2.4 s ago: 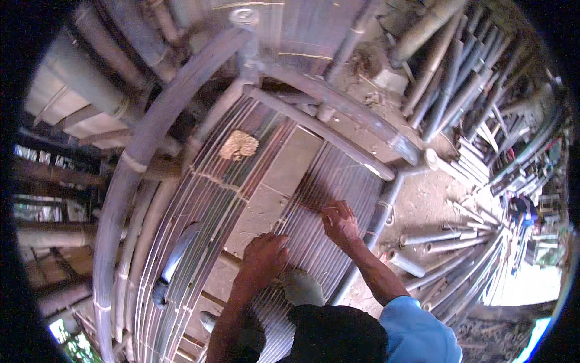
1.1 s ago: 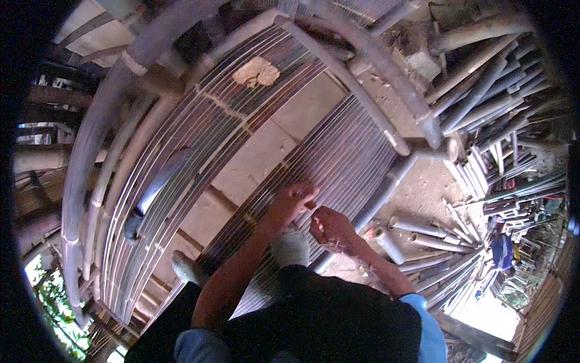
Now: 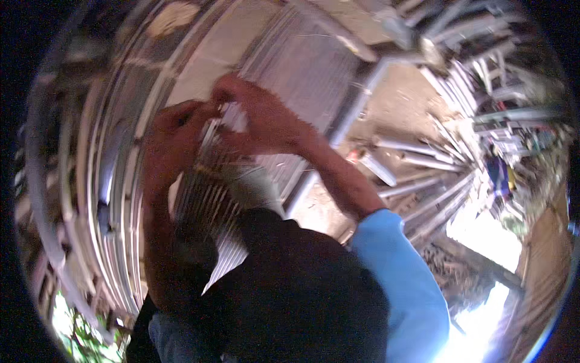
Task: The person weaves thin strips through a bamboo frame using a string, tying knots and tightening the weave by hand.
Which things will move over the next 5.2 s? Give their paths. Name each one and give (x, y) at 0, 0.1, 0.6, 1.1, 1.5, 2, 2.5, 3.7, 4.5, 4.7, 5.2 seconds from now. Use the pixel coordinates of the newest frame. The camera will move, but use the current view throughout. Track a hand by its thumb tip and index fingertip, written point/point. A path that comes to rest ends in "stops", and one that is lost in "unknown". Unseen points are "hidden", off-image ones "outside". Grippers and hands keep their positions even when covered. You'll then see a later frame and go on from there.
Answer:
thin reddish string: (216, 113) (237, 117) (218, 77) (237, 73) (274, 65) (294, 69) (420, 136) (259, 91) (278, 89) (292, 92) (252, 81)
left hand: (213, 109)/(216, 110) (228, 113)/(227, 115) (183, 122)/(182, 125) (231, 72)/(236, 76) (219, 80)/(226, 80) (221, 88)/(221, 84) (415, 159)/(392, 168) (222, 75)/(222, 82) (231, 72)/(240, 75) (232, 72)/(242, 76) (237, 75)/(247, 74)
right hand: (226, 134)/(217, 100) (239, 139)/(240, 116) (262, 49)/(259, 39) (243, 68)/(241, 60) (353, 50)/(350, 54) (521, 146)/(497, 104) (502, 129)/(492, 108) (399, 163)/(407, 155) (348, 113)/(348, 116) (402, 134)/(401, 137) (261, 91)/(267, 73)

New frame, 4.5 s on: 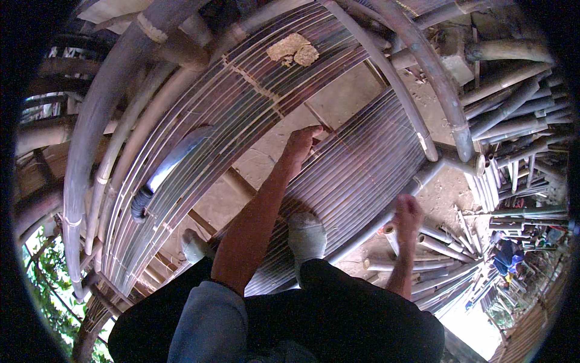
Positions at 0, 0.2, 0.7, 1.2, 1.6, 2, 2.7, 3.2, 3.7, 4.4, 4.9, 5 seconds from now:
long thin bamboo slat: hidden hidden hidden hidden hidden hidden (272, 167) (252, 192) (200, 233) (204, 252) (213, 215) (223, 203)
thin reddish string: (353, 159) (361, 163) (338, 145) (342, 140) (349, 135) (341, 148) (340, 141) (335, 138) hidden hidden hidden (353, 179)
left hand: (320, 127)/(325, 131) (321, 127)/(326, 133) (326, 132)/(332, 134) (325, 135)/(330, 141) (328, 137)/(328, 140) (305, 143)/(304, 134) (283, 168)/(279, 156) (277, 182)/(278, 173) (274, 181)/(262, 166) (251, 211)/(241, 213) (244, 208)/(237, 199) (242, 206)/(235, 199)
right hand: (401, 199)/(399, 200) (433, 224)/(431, 226) (344, 159)/(356, 147) (358, 142)/(354, 147) (384, 115)/(379, 127) (354, 155)/(356, 173) (350, 148)/(354, 165) (359, 133)/(361, 139) (330, 133)/(336, 114) (270, 180)/(282, 166) (330, 103)/(333, 94) (344, 98)/(347, 93)

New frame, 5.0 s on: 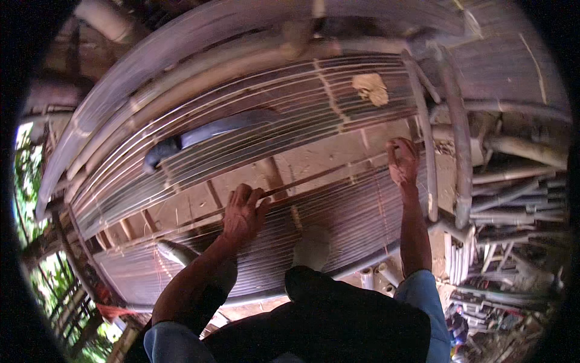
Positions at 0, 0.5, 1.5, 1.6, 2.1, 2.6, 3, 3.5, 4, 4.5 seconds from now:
long thin bamboo slat: (272, 191) (300, 196) (343, 190) stops
thin reddish string: (384, 209) (384, 209) (370, 211) (380, 210) (379, 165) (362, 162) (380, 165) (425, 203) (463, 249) (422, 225)
left hand: (264, 202)/(260, 192) (265, 206)/(259, 207) (347, 236)/(350, 217) (360, 241)/(368, 222) (304, 178)/(304, 173) (351, 156)/(350, 162) (353, 157)/(353, 160) (362, 171)/(360, 161) (485, 212)/(477, 231) (470, 165)/(464, 183)
right hand: (386, 146)/(390, 143) (381, 159)/(387, 160) (358, 200)/(362, 203) (356, 203)/(358, 207) (402, 164)/(403, 152) (364, 160)/(362, 152) (395, 164)/(391, 161) (473, 253)/(461, 241) (406, 258)/(422, 224) (430, 305)/(432, 303)

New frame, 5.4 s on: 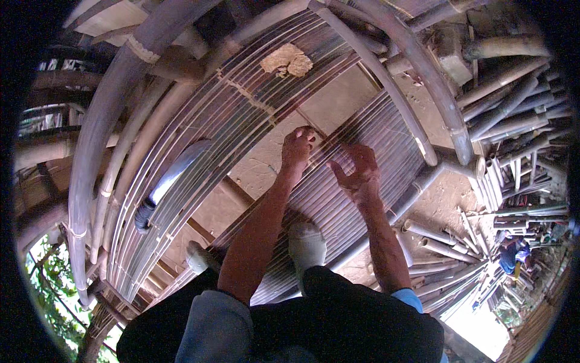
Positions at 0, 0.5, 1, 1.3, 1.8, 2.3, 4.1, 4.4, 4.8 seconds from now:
thin reddish string: (326, 145) (336, 141) (344, 140) (347, 168) (371, 173) stops
left hand: (311, 131)/(315, 131) (320, 136)/(327, 146) (320, 144)/(323, 145) (312, 149)/(312, 142) (269, 152)/(267, 149) (226, 184)/(224, 182) (179, 272)/(175, 266) (200, 267)/(199, 260) (202, 267)/(200, 259)
right hand: (340, 161)/(350, 147) (352, 138)/(344, 140) (361, 133)/(361, 144) (360, 160)/(361, 173) (392, 152)/(398, 151) (315, 65)/(321, 60) unknown

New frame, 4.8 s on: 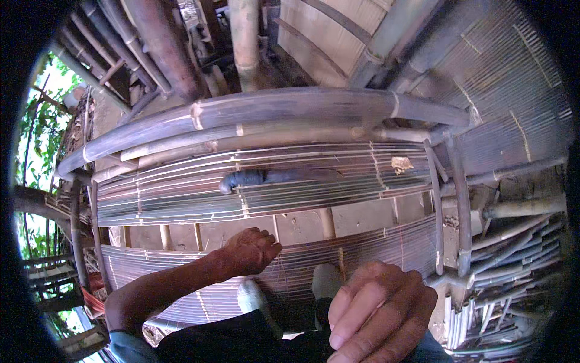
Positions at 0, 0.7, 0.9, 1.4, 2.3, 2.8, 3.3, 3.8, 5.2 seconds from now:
thin reddish string: (280, 265) hidden hidden hidden (222, 293) (203, 302) (231, 225) (278, 244) hidden
left hand: (268, 256)/(271, 249) (276, 266)/(262, 263) (281, 268)/(267, 262) (272, 262)/(270, 257) (206, 302)/(205, 298) (156, 322)/(154, 324) (171, 237)/(167, 224) (264, 237)/(265, 229) (170, 311)/(165, 312)
right hand: outside (365, 172)/(367, 169) (341, 197)/(344, 193) (360, 312)/(364, 308) (289, 249)/(295, 241) (296, 245)/(304, 238) (293, 229)/(294, 222) (286, 231)/(285, 226) (298, 220)/(299, 213)

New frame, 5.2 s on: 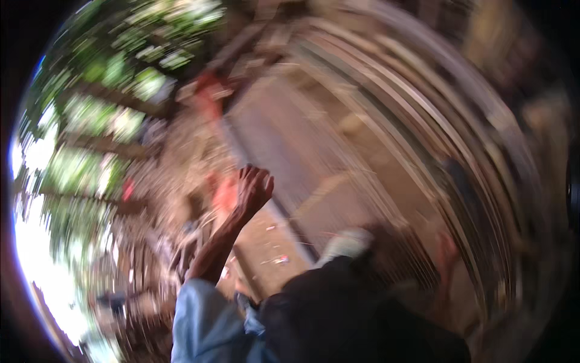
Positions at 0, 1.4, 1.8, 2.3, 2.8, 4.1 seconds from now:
thin reddish string: hidden (397, 246) (400, 242) (399, 242) (407, 257) hidden
left hand: (273, 177)/(268, 173) (332, 219)/(330, 203) (390, 238)/(390, 231) (382, 242)/(380, 241) (372, 228)/(359, 247) (288, 213)/(284, 210)
right hand: (434, 237)/(436, 233) (416, 234)/(411, 234) (417, 239)/(415, 236) (413, 238)/(406, 240) (416, 244)/(416, 250) (370, 188)/(375, 198)

